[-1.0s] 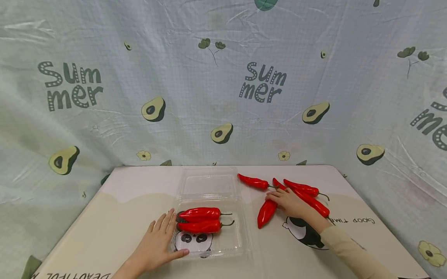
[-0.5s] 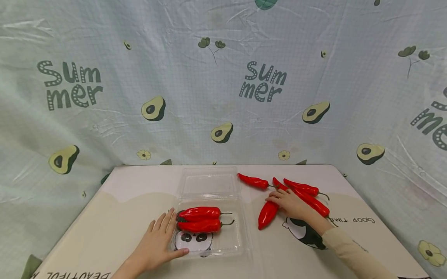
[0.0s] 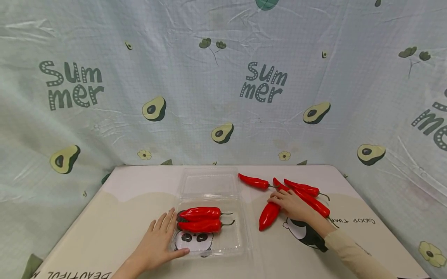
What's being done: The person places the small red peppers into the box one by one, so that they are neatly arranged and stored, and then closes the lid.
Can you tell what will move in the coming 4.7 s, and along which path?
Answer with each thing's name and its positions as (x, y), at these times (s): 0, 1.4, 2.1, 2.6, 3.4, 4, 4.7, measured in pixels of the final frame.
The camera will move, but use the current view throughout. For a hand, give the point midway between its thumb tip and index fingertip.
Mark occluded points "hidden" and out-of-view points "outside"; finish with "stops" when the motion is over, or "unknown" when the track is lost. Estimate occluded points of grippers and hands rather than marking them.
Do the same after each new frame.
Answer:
plump red pepper: (269, 215) (269, 207) (259, 204) (251, 209) (241, 216) (232, 222) (217, 233)
right hand: (270, 207) (275, 206) (265, 204) (257, 211) (248, 218) (238, 222) (225, 232)

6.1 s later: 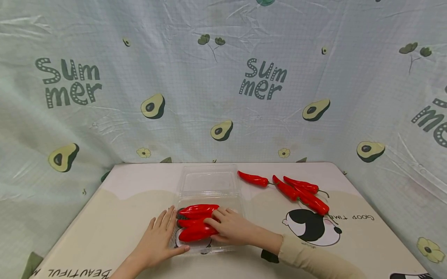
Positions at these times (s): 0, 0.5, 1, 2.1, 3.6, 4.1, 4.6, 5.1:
right hand: (205, 232) (205, 234) (209, 236) (215, 231) (257, 180) (255, 177) (254, 179) (253, 180)

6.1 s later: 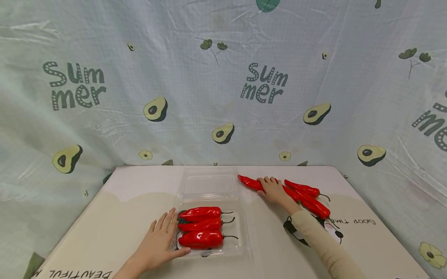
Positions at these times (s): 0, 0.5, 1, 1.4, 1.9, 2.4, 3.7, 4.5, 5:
tapered red pepper: (254, 184) (254, 186) (256, 186) (257, 189) (262, 191) (259, 194) (231, 206) (213, 210) (205, 210)
right hand: (255, 186) (256, 187) (259, 189) (259, 191) (264, 194) (262, 197) (235, 208) (220, 210) (211, 211)

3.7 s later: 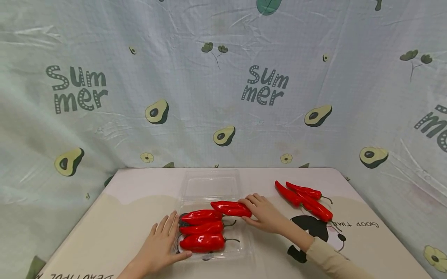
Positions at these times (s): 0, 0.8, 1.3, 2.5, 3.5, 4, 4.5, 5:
tapered red pepper: (233, 208) (214, 213) (206, 213) (202, 211) stops
right hand: (237, 210) (221, 213) (212, 213) (206, 212) (208, 213) (211, 217) (220, 216) (246, 209)

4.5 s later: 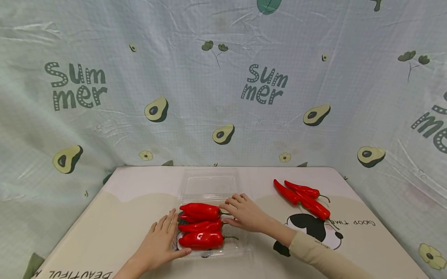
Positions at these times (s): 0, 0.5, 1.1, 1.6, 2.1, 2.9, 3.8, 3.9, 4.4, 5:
right hand: (219, 214) (245, 207) (265, 200) (279, 196) (287, 197) (289, 201) (288, 200) stops

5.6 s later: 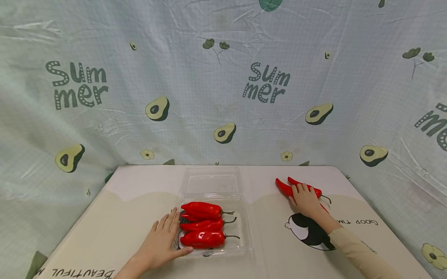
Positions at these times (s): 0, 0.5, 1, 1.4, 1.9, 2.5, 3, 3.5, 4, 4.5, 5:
curved red pepper: (287, 190) (287, 190) (287, 190) (287, 190) (283, 191) (280, 192) (275, 193) (270, 196) (263, 200) (255, 204) (246, 209)
right hand: (289, 194) (291, 194) (292, 193) (291, 193) (288, 195) (284, 196) (278, 197) (273, 200) (267, 204) (259, 209) (250, 213)

